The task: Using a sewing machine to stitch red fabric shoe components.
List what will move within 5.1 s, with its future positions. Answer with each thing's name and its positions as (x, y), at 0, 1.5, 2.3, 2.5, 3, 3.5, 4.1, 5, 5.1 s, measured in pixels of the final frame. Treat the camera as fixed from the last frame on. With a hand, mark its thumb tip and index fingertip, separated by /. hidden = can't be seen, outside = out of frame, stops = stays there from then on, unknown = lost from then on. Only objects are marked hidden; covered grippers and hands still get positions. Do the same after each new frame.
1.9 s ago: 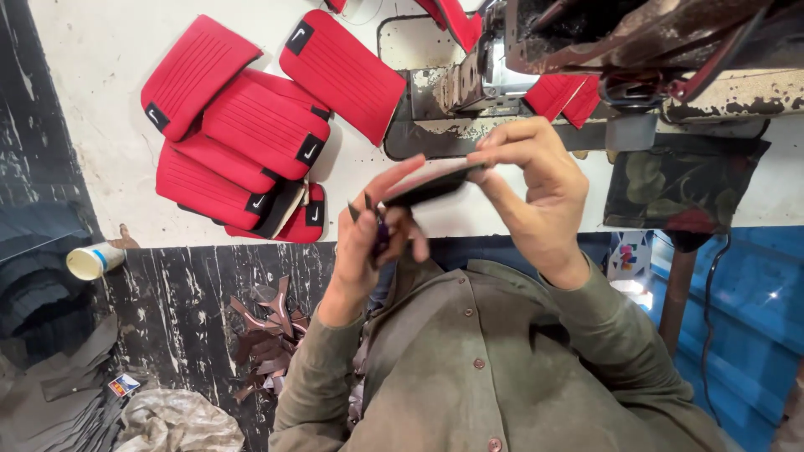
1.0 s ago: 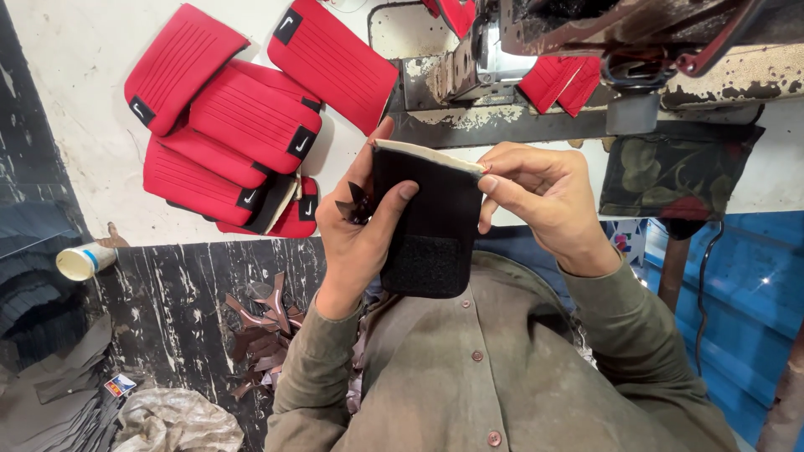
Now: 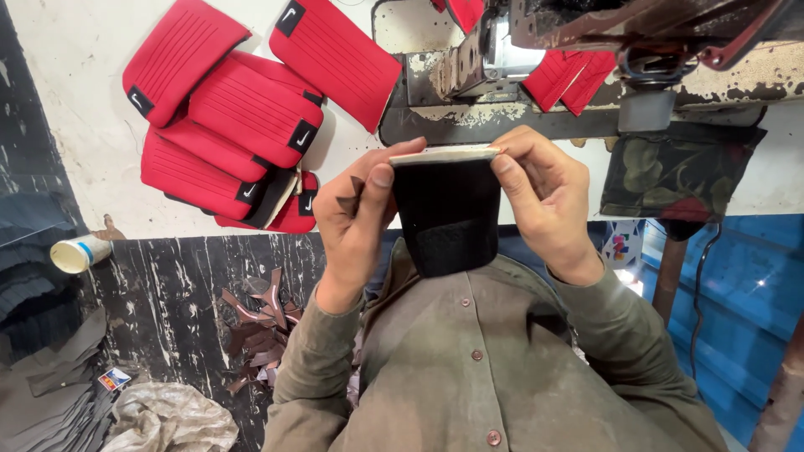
red padded shoe tongue with black backing: (447, 211) (440, 203) (459, 195) (473, 198) (450, 194) (446, 193) (388, 163) outside outside
purple-handled thread snips: (354, 200) (346, 172) (356, 169) (367, 179) (347, 167) (360, 182) (379, 250) (414, 74) (418, 76)
left hand: (383, 163)/(411, 143) (393, 142)/(400, 127) (397, 148)/(408, 148) (410, 156)/(417, 158) (379, 142)/(398, 149) (394, 163)/(402, 142) (422, 220)/(405, 191) (462, 48)/(456, 15) (467, 47)/(461, 27)
right hand: (497, 164)/(493, 163) (500, 166)/(485, 155) (502, 158)/(496, 149) (503, 151)/(502, 146) (485, 167)/(480, 154) (502, 160)/(498, 147) (442, 167)/(427, 172) (509, 108)/(536, 73) (502, 106)/(519, 58)

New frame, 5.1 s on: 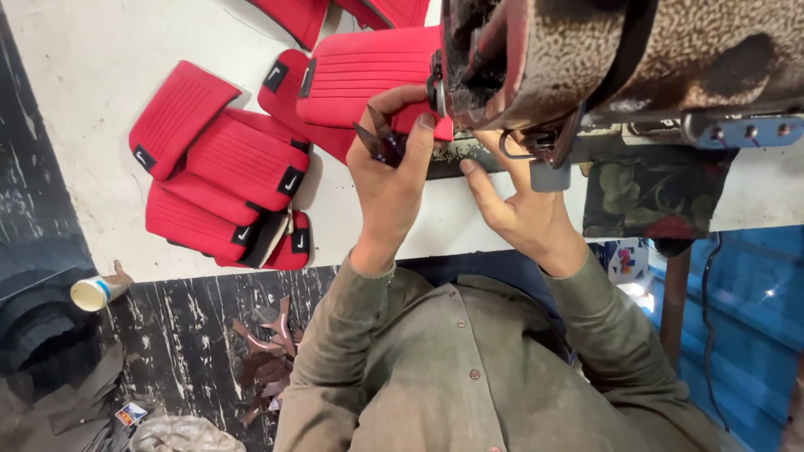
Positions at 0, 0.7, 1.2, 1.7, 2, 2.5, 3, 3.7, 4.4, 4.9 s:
red padded shoe tongue with black backing: (376, 77) (369, 74) (370, 61) (375, 58) hidden hidden hidden (390, 95) (397, 184) (397, 185)
purple-handled thread snips: (386, 143) (381, 142) (379, 122) (389, 109) hidden hidden hidden (365, 37) (338, 144) (335, 148)
left hand: (428, 117)/(421, 99) (423, 119)/(419, 96) (423, 98)/(420, 76) (425, 88)/(425, 66) (399, 69)/(372, 33) (360, 34)/(368, 23) (379, 51)/(392, 32) (416, 54)/(387, 23) (391, 133)/(380, 125) (386, 130)/(378, 128)
right hand: (466, 164)/(475, 124) (546, 169)/(562, 143) (586, 177)/(586, 161) (513, 165)/(511, 168) (522, 126)/(519, 100) (521, 95)/(531, 68) (564, 92)/(570, 68) (476, 158)/(473, 151) (459, 151)/(461, 137) (456, 147)/(456, 131)

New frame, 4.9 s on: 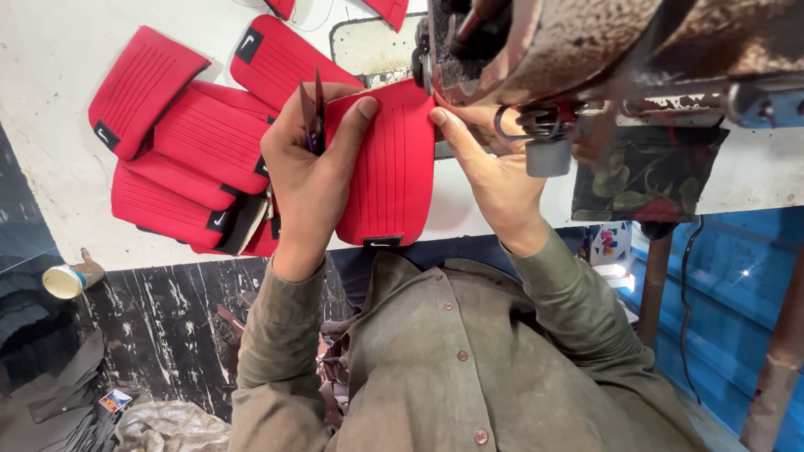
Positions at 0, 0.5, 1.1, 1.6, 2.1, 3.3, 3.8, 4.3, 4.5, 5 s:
red padded shoe tongue with black backing: (382, 163) (383, 158) (387, 153) (415, 160) (490, 156) (492, 138) (490, 116) outside stops
purple-handled thread snips: (314, 122) (313, 118) (314, 112) (322, 130) (386, 149) (386, 162) (378, 106) (377, 65) (375, 53) (383, 28)
left hand: (369, 102)/(360, 101) (365, 96)/(359, 96) (368, 92)/(360, 94) (357, 105)/(360, 87) (419, 142)/(402, 85) (422, 150)/(405, 94) (416, 105)/(403, 51) (411, 65)/(402, 14) (410, 53)/(399, 9) (409, 33)/outside
right hand: (445, 121)/(445, 105) (444, 113)/(444, 100) (439, 181)/(446, 143) (454, 200)/(467, 147) (549, 136)/(558, 120) (543, 153)/(572, 121) (555, 116)/(578, 85) (558, 90)/(584, 46) (555, 86)/(589, 41) (543, 86)/(578, 35)

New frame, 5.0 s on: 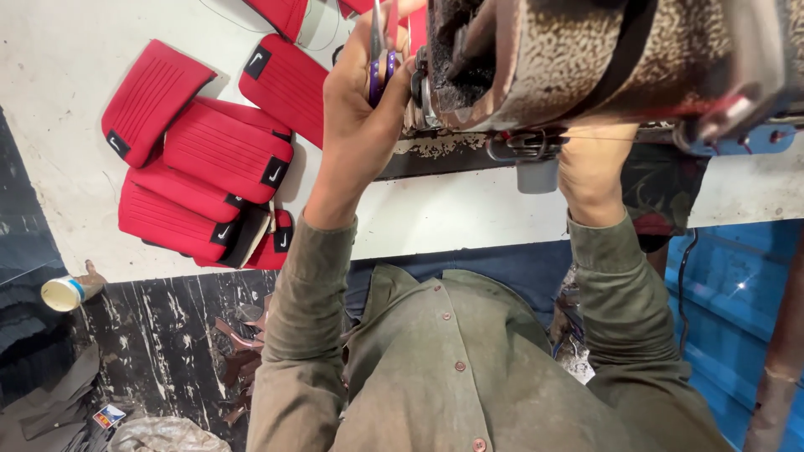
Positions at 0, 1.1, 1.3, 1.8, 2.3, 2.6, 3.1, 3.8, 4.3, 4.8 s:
red padded shoe tongue with black backing: (418, 25) (373, 49) (374, 48) (371, 54) (375, 55) (378, 61) (374, 60) (350, 128) (353, 112) (361, 105)
purple-handled thread snips: (382, 58) (368, 129) (370, 127) (370, 119) (375, 124) (292, 103) (304, 110) (355, 191) (363, 171) (366, 164)
left hand: (406, 62)/(397, 18) (410, 112)/(406, 94) (409, 105)/(403, 91) (403, 100)/(403, 88) (397, 102)/(402, 87) (306, 92)/(312, 50) (347, 101)/(349, 76) (401, 174)/(388, 138) (404, 153)/(389, 113) (407, 145)/(393, 106)
right hand: (531, 110)/(562, 65) (622, 161)/(640, 146) (676, 171)/(697, 156) (750, 207)/(775, 187) (521, 173)/(528, 156) (445, 162)/(453, 136) (447, 151)/(442, 118) (464, 154)/(443, 117) (466, 159)/(440, 120) (471, 157)/(452, 122)

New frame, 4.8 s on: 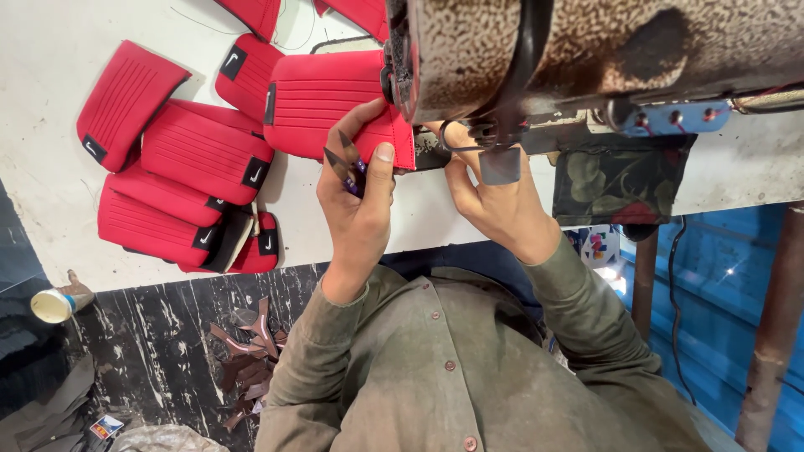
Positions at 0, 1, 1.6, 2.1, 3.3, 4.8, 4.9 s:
red padded shoe tongue with black backing: (340, 107) (334, 73) (327, 56) (329, 55) (381, 89) (480, 158) (481, 152)
purple-handled thread snips: (349, 167) (340, 136) (342, 108) (345, 102) (360, 34) (369, 183) (368, 171)
left hand: (390, 146)/(374, 106) (382, 115)/(378, 85) (380, 86)/(380, 66) (378, 82)/(377, 64) (376, 12)/(359, 23) (400, 166)/(394, 127) (398, 159)/(392, 122)
right hand: (457, 155)/(435, 120) (435, 148)/(441, 126) (446, 154)/(445, 132) (445, 156)/(447, 129) (592, 178)/(584, 152) (514, 177)/(543, 142) (515, 167)/(543, 132)

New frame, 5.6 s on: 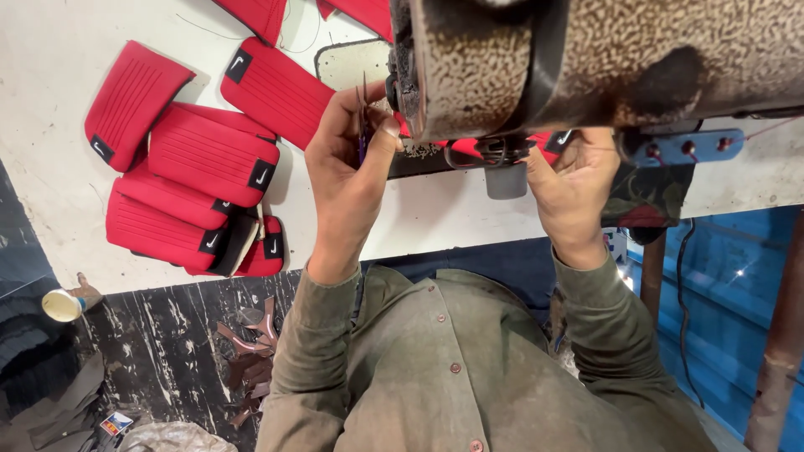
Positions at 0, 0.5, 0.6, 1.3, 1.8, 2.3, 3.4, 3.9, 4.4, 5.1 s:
red padded shoe tongue with black backing: (477, 143) (477, 136) (392, 28) (371, 23) (343, 55) (345, 62) (358, 67) (331, 139) (331, 135) (342, 137)
purple-handled thread snips: (364, 126) (351, 98) (350, 98) (327, 64) (334, 139) (335, 137) (346, 137) (319, 200) (327, 197) (349, 201)
left hand: (392, 124)/(386, 90) (386, 105)/(380, 62) (387, 102)/(379, 59) (370, 67)/(339, 1) (384, 117)/(374, 92) (386, 111)/(378, 89) (373, 108)/(374, 82) (371, 178)/(357, 148) (376, 174)/(362, 146) (393, 176)/(373, 145)
right hand: (525, 146)/(553, 104) (530, 128)/(546, 106) (527, 123)/(558, 80) (543, 88)/(554, 55) (594, 150)/(611, 128) (711, 175)/(747, 149) (566, 199)/(567, 163) (436, 165)/(442, 143) (444, 153)/(424, 117) (435, 179)/(455, 166)

